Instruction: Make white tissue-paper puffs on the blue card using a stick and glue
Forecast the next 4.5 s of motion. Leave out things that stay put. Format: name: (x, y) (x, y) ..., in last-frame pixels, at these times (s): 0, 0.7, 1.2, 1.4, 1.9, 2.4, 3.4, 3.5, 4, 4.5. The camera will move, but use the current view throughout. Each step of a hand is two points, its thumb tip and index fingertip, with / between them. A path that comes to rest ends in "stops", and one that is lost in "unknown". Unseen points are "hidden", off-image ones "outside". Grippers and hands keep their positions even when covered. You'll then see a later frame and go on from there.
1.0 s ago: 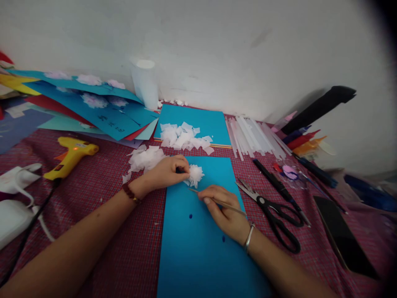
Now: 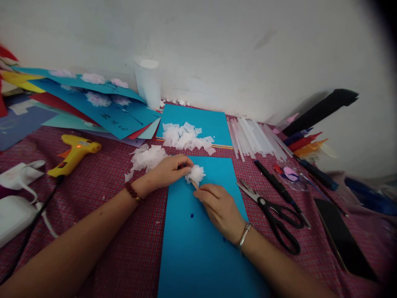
wooden stick: (197, 188) (202, 212) (218, 201) (219, 200) (227, 192) (224, 196) (227, 188) (228, 189) (228, 189) (227, 197)
white tissue square: hidden hidden hidden hidden hidden (174, 171) (192, 185) (192, 205) (194, 183) (194, 183)
left hand: (190, 170)/(193, 169) (191, 175)/(193, 170) (186, 174)/(192, 170) (186, 168)/(192, 168) (188, 187)/(185, 187) (175, 175)/(170, 177) (190, 186)/(189, 189) (194, 196)/(194, 201) (187, 180)/(196, 174) (189, 178)/(198, 174)
right hand: (202, 199)/(193, 197) (198, 205)/(191, 199) (211, 197)/(203, 195) (210, 199)/(202, 197) (216, 189)/(208, 188) (214, 193)/(205, 194) (216, 185)/(209, 184) (216, 185)/(209, 184) (219, 185)/(211, 184) (215, 193)/(207, 193)

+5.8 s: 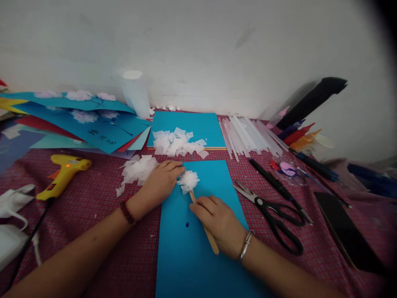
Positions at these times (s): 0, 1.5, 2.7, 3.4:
wooden stick: (204, 222) (221, 201) (226, 194) (223, 222)
left hand: (176, 175)/(186, 170) (188, 184)/(191, 174) (189, 182)/(194, 174) (187, 183)/(195, 171)
right hand: (197, 216)/(190, 211) (209, 197)/(201, 196) (212, 190)/(205, 191) (218, 218)/(210, 213)

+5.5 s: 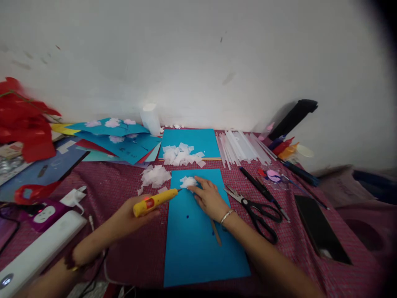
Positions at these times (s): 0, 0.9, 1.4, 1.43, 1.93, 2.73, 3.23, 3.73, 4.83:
wooden stick: (215, 228) (215, 228) (215, 228) (215, 228) (215, 228) (215, 228) (215, 228) (209, 214) (215, 219)
yellow glue gun: hidden (172, 192) (168, 193) (168, 193) (169, 192) (166, 205) (113, 184) (97, 170) (97, 177)
right hand: (197, 196)/(188, 189) (200, 194)/(190, 186) (200, 194)/(191, 186) (200, 194)/(191, 186) (200, 194)/(191, 187) (200, 193)/(191, 187) (203, 195)/(193, 185) (211, 216)/(202, 201) (213, 219)/(209, 217)

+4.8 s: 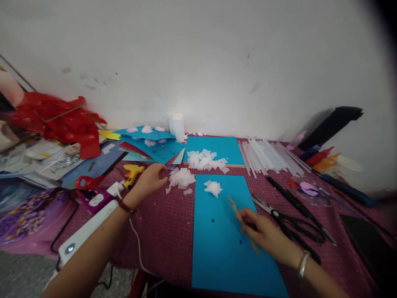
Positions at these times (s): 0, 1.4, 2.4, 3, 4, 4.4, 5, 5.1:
wooden stick: (244, 226) (245, 195) (237, 204) (221, 204) (235, 201) stops
white tissue square: hidden (206, 199) (214, 194) hidden hidden hidden hidden hidden
left hand: (166, 178)/(167, 176) (207, 193)/(205, 193) (217, 190)/(216, 192) (211, 178)/(212, 180) (176, 173)/(177, 174) (179, 174)/(177, 177) (177, 177)/(177, 175) (176, 176)/(174, 176)
right hand: (242, 225)/(237, 223) (243, 191)/(232, 190) (228, 201)/(222, 200) (223, 210)/(217, 208) (233, 196)/(227, 201) stops

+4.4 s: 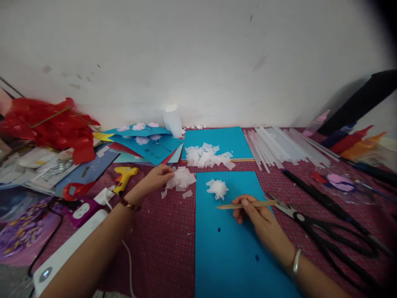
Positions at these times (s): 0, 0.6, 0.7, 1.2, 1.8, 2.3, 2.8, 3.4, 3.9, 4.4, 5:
wooden stick: (246, 205) (247, 206) (248, 206) (240, 210) (246, 205) (255, 206) (244, 217) (232, 225) (248, 211) (247, 211) (242, 212)
white tissue square: hidden hidden (169, 180) (179, 184) (207, 192) (215, 197) (215, 198) hidden hidden hidden hidden
white tissue square: hidden hidden hidden hidden hidden hidden hidden hidden hidden (184, 169) (203, 177)
left hand: (174, 174)/(173, 178) (171, 179)/(172, 176) (170, 177)/(169, 178) (181, 180)/(181, 182) (206, 189)/(205, 190) (211, 192)/(214, 190) (213, 192)/(214, 191) (211, 185)/(211, 183) (207, 189)/(210, 186) (182, 169)/(182, 170) (204, 175)/(197, 177)
right hand: (241, 199)/(234, 205) (242, 200)/(234, 206) (242, 201)/(235, 206) (236, 208)/(227, 207) (241, 203)/(231, 201) (248, 203)/(236, 201) (235, 215)/(224, 210) (228, 221)/(218, 217) (241, 209)/(232, 211) (238, 208)/(230, 211) (238, 210)/(230, 208)

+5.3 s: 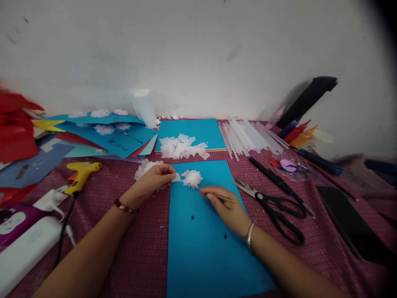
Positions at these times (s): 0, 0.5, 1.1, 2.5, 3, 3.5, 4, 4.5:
wooden stick: (216, 195) (217, 189) (214, 195) (224, 190) (229, 184) (228, 185) (224, 188) (220, 187)
white tissue square: (176, 177) (189, 187) (190, 187) hidden hidden hidden hidden hidden
white tissue square: hidden hidden hidden hidden (149, 159) (171, 224) stops
white tissue square: hidden hidden hidden hidden hidden hidden (176, 172) (184, 190)
left hand: (177, 175)/(175, 177) (187, 186)/(189, 182) (187, 184)/(189, 178) (150, 161)/(153, 159) (153, 156)/(148, 157) (186, 194)/(179, 202) (176, 172)/(171, 178) (183, 187)/(181, 194)
right hand: (208, 194)/(201, 192) (212, 187)/(204, 186) (208, 195)/(200, 193) (219, 186)/(213, 189) (228, 179)/(221, 182) (226, 180)/(218, 183) (220, 184)/(214, 187) (213, 185)/(206, 186)

